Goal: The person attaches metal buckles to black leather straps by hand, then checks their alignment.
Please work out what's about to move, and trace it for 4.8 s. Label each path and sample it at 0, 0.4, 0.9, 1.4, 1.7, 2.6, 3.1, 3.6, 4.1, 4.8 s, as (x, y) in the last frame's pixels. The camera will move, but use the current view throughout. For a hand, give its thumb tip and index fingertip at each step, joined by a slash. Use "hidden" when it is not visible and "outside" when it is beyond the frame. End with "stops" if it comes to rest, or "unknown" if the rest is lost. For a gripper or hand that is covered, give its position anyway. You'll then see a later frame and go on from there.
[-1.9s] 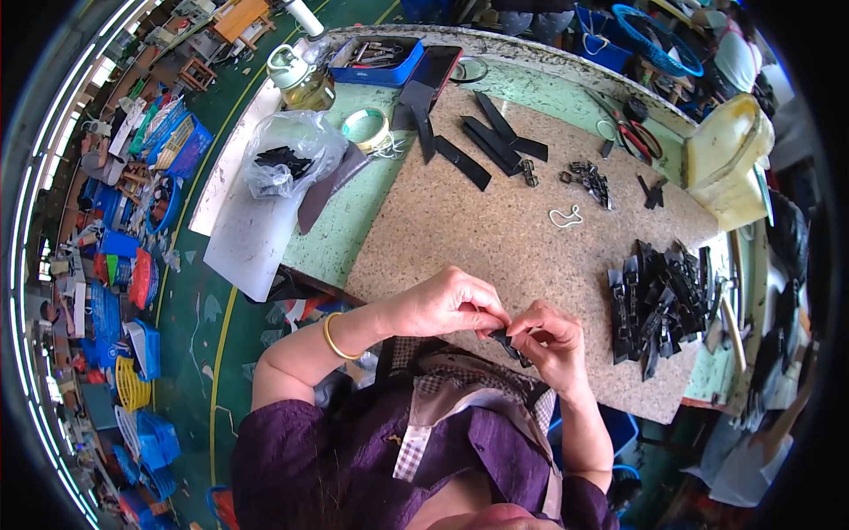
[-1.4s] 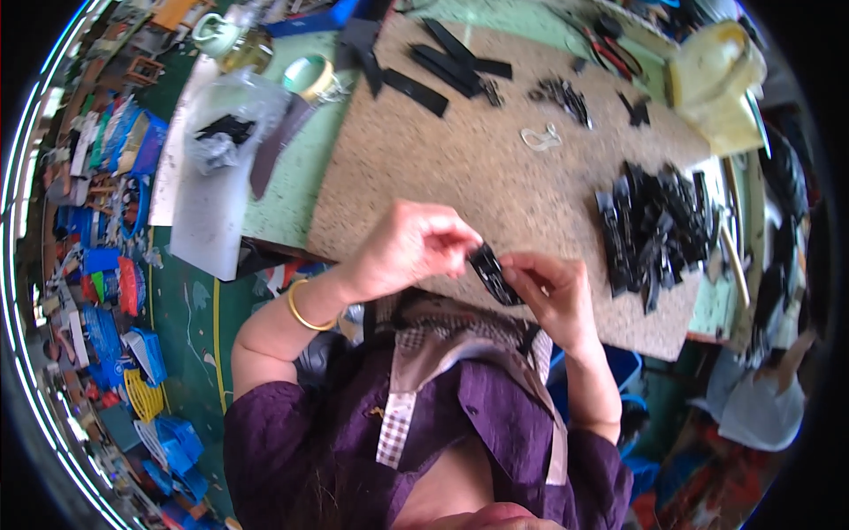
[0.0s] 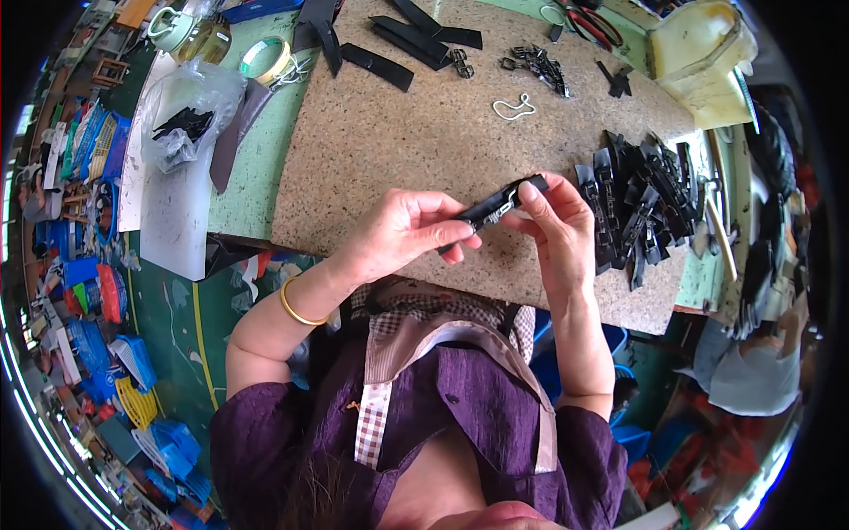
black leather strap with buckles: (494, 209) (572, 215) (590, 200) stops
black leather strap: (377, 66) (377, 66) (377, 66) (377, 66) (377, 66) (377, 66) (377, 66) (371, 62) (453, 218) (442, 209)
metal clasp buckle: (460, 62) (460, 62) (470, 73) (452, 109) (419, 162) (471, 230) (471, 218) (483, 202) hidden hidden
metal clasp buckle: (519, 64) (519, 64) (519, 64) (527, 131) (521, 143) stops
short narrow black leather strip: hidden hidden hidden (512, 109) (498, 103) (488, 204) (484, 205) (505, 198) hidden hidden
left hand: (466, 235)/(477, 229) (471, 226)/(484, 223) (471, 82)/(469, 68) (443, 117)/(443, 108) (413, 160)/(420, 152) (471, 217)/(471, 206) (469, 224)/(467, 205) (399, 92)/(411, 77) (451, 213)/(454, 197) (400, 252)/(407, 191)
right hand: (531, 187)/(529, 177) (597, 182)/(599, 172) (581, 81)/(583, 78) (556, 105)/(554, 97) (516, 111)/(522, 115) (495, 221)/(500, 209) (484, 222)/(490, 209) (506, 208)/(508, 188) (479, 234)/(480, 219) (472, 252)/(465, 213)

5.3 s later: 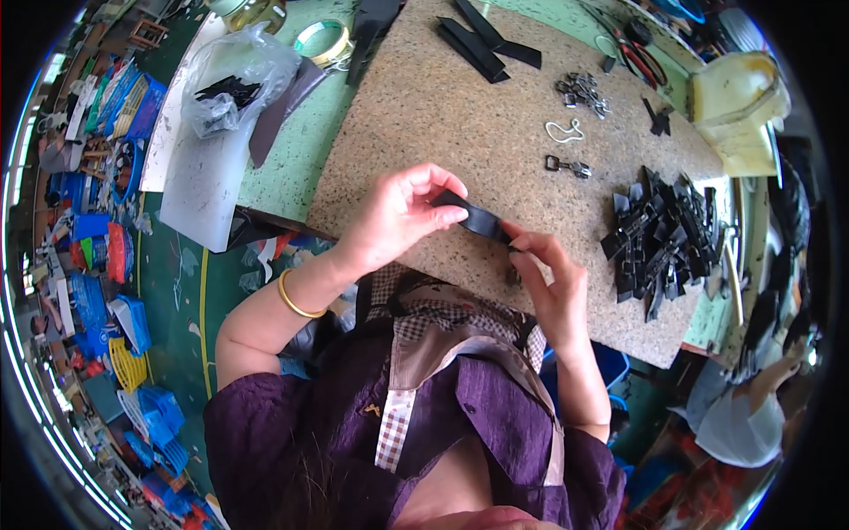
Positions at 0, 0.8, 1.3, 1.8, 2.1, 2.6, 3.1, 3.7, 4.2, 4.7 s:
black leather strap: (476, 220) (508, 249) (513, 255) (508, 254) (505, 267) (504, 263) (567, 174) (463, 196) (426, 217) (411, 214)
metal clasp buckle: (513, 269) hidden hidden (509, 274) (504, 287) (497, 266) (573, 174) (475, 210) (441, 224) (432, 218)
bunch of short black leather strips: (658, 118) (658, 118) (658, 118) (658, 118) (658, 118) (658, 118) (658, 118) (657, 122) (577, 90) (499, 127)
left hand: (461, 217)/(462, 196) (494, 241)/(500, 221) (491, 253)/(499, 233) (490, 246)/(502, 238) (485, 256)/(497, 248) (475, 244)/(482, 241) (514, 272)/(516, 271) (470, 188)/(494, 182) (436, 205)/(451, 209) (427, 202)/(437, 198)
right hand: (517, 257)/(522, 244) (510, 269)/(541, 253) (504, 265)/(518, 252) (508, 255)/(514, 244) (506, 267)/(506, 253) (504, 274)/(505, 252) (581, 205)/(585, 190) (651, 111)/(663, 105) (584, 95)/(582, 83) (516, 131)/(521, 126)

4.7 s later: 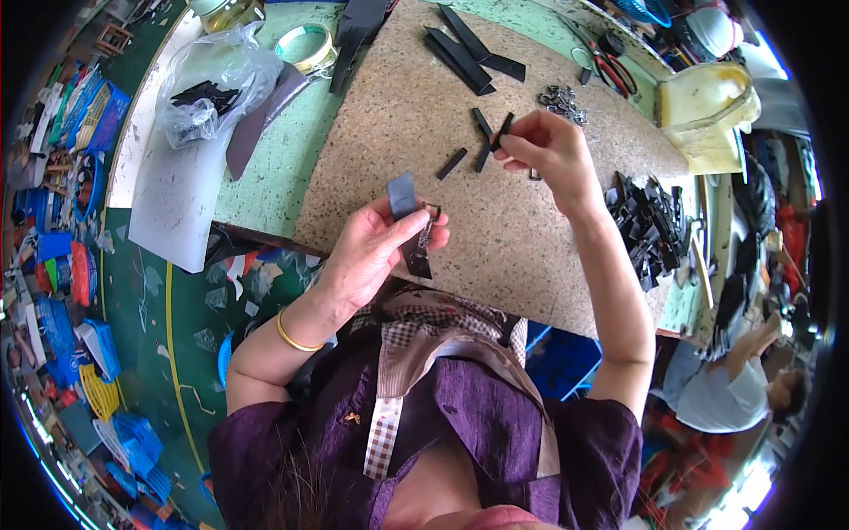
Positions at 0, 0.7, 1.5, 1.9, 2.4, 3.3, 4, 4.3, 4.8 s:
black leather strap: (410, 227) (475, 233) (480, 240) (484, 241) (503, 241) (508, 267) (500, 283) (502, 280) (508, 281)
metal clasp buckle: (426, 229) (491, 247) hidden hidden hidden hidden hidden (504, 279) (545, 266)
short narrow black leather strip: (503, 131) (504, 226) (520, 237) (528, 239) (524, 246) hidden hidden hidden hidden
left hand: (421, 214)/(430, 209) (496, 235)/(496, 224) (503, 252)/(506, 237) (510, 253)/(511, 239) (494, 234)/(498, 221) (488, 263)/(497, 250) (488, 275)/(500, 261) (477, 272)/(491, 263) (486, 266)/(497, 261)
right hand: (504, 143)/(508, 138) (516, 246)/(524, 228) (516, 257)/(526, 247) (527, 252)/(532, 238) (520, 264)/(544, 246) (498, 272)/(510, 260) (506, 282)/(510, 270) (519, 278)/(506, 274) (507, 294)/(509, 277)

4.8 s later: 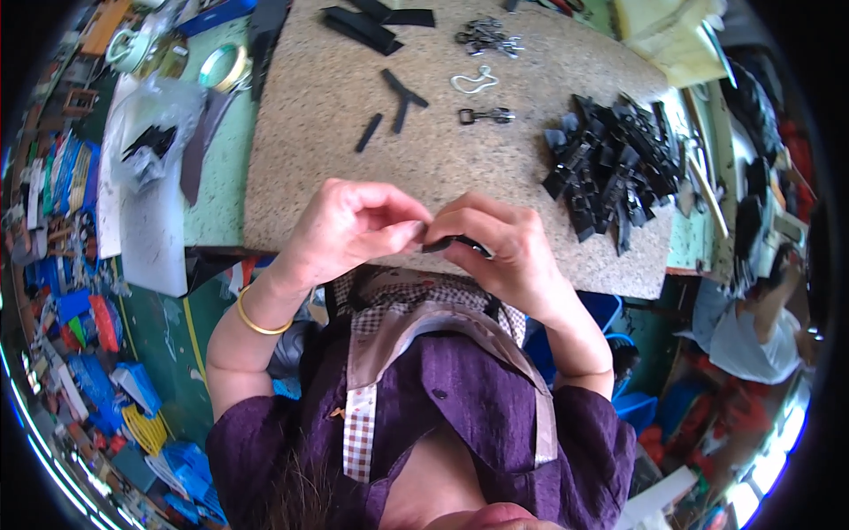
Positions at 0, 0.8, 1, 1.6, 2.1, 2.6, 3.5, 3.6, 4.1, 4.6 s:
black leather strap: (454, 242) (557, 181) (588, 175) stops
metal clasp buckle: (490, 217) (558, 183) hidden hidden hidden hidden hidden hidden hidden hidden
metal clasp buckle: (486, 115) (486, 115) (486, 115) (486, 115) (486, 115) (475, 150) (480, 169) (473, 174) (485, 182) (456, 229)
black leather strap: (362, 28) (362, 28) (363, 36) (278, 89) (483, 81) (450, 107) (431, 155) (429, 172) (441, 173) (442, 159)
short narrow black leather strip: (399, 117) (399, 117) (399, 117) (406, 113) (450, 201) (529, 185) (494, 172) (489, 169) (504, 172) (464, 200)
left hand: (415, 232)/(428, 224) (442, 115)/(455, 115) (381, 28)/(392, 14) (285, 60)/(304, 43) (492, 102)/(492, 87) (481, 130)/(483, 123) (477, 176)/(473, 165) (474, 187)/(471, 170) (473, 177)/(486, 182) (417, 172)/(416, 146)
right hand: (448, 257)/(439, 239) (573, 216)/(575, 197) (624, 203)/(640, 167) (424, 141)/(422, 133) (462, 216)/(458, 199) (533, 200)/(530, 182) (501, 189)/(512, 178) (497, 190)/(510, 177) (497, 183)/(504, 164) (470, 206)/(465, 189)

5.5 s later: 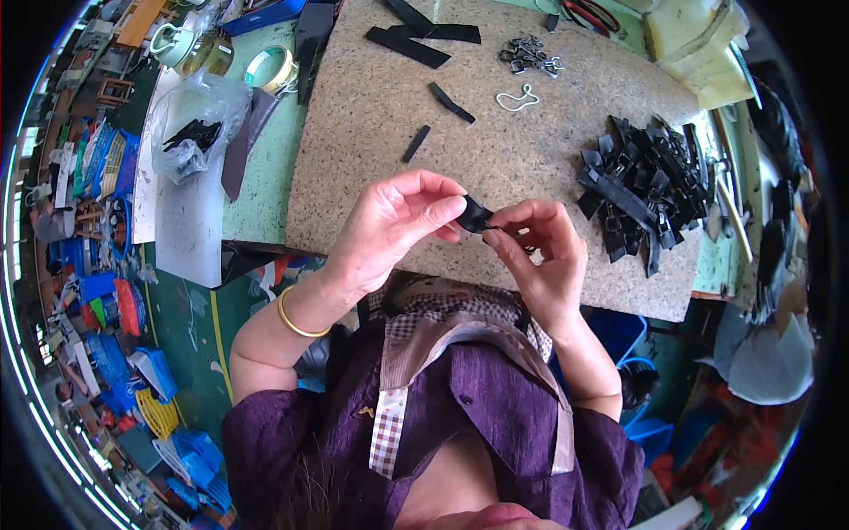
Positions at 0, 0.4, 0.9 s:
black leather strap: (474, 216) (482, 222) (498, 235)
left hand: (458, 208)/(460, 197) (463, 231)/(466, 208) (468, 237)/(470, 220)

